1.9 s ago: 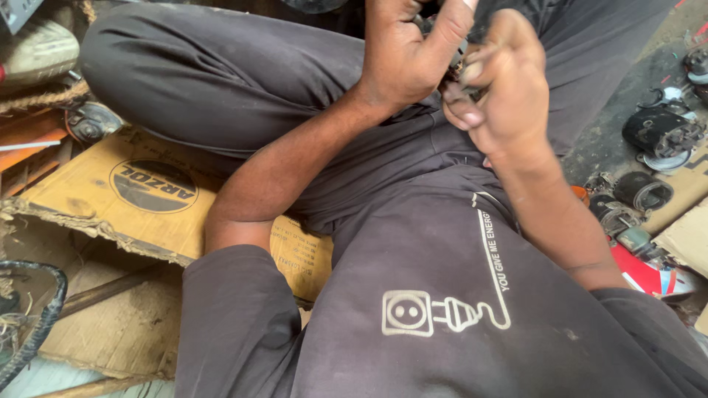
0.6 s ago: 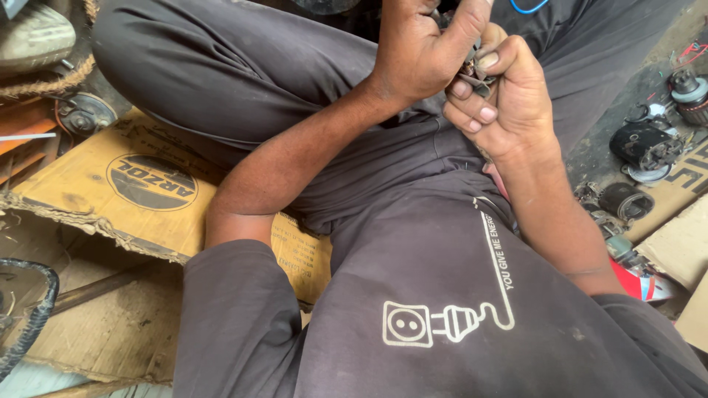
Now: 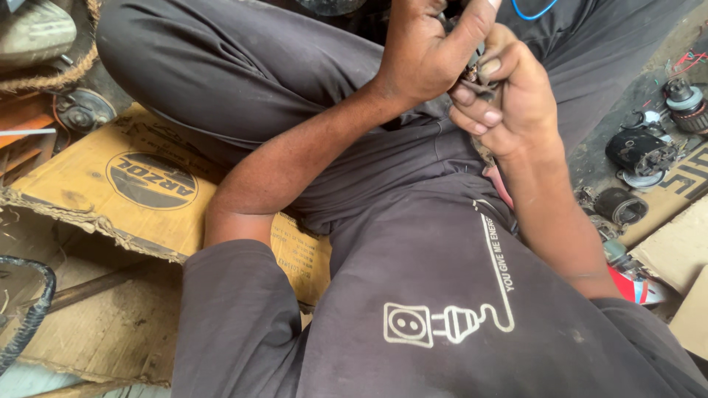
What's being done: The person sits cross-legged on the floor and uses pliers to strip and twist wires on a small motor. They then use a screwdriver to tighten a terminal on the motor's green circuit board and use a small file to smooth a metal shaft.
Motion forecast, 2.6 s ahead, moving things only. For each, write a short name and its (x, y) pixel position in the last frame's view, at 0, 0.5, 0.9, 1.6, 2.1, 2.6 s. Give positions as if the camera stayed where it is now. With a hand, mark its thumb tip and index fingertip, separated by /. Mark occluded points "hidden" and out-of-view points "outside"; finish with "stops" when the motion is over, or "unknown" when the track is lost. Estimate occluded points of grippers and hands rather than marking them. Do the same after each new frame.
dark folded piece of sandpaper: (480, 85) (464, 92) (471, 89) stops
left hand: outside/(479, 28) outside/(474, 24) outside/(478, 20) outside/(470, 24) outside/(465, 32) outside/(467, 30)
right hand: (490, 67)/(482, 55) (482, 68)/(501, 67) (465, 87)/(480, 90) (475, 76)/(488, 79) stops

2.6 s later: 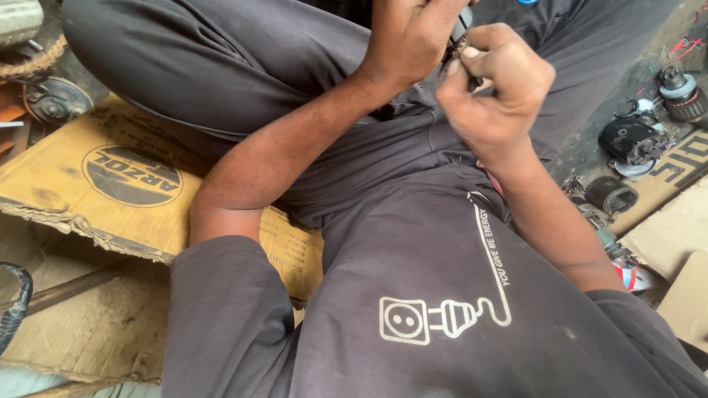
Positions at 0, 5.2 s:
right hand: (465, 66)/(486, 65) (481, 48)/(497, 49)

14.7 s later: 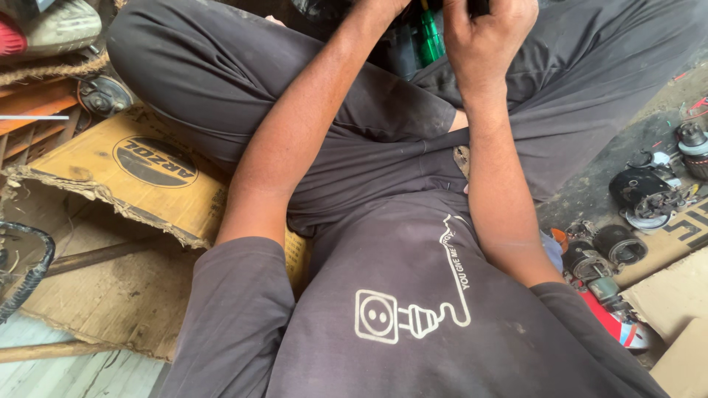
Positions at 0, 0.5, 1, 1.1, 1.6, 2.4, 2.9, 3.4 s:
dark folded piece of sandpaper: (478, 7) (483, 7) (452, 4) (452, 8) outside outside outside outside
right hand: outside/(470, 2) outside/(474, 3) outside outside outside outside outside outside

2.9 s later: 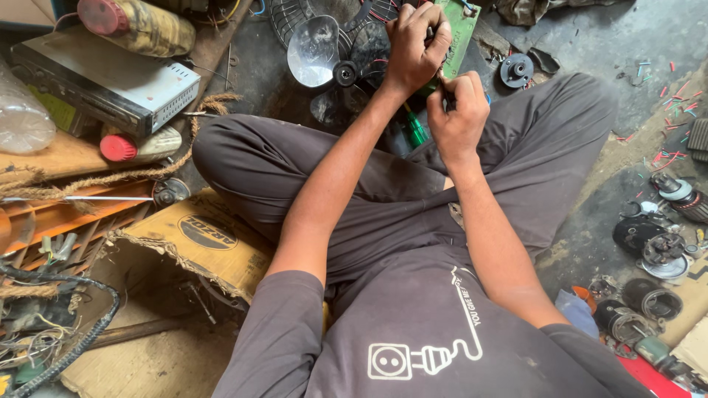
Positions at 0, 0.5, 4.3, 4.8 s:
right hand: (439, 91)/(449, 91) (449, 79)/(454, 77) (440, 85)/(449, 86) (436, 99)/(445, 100)

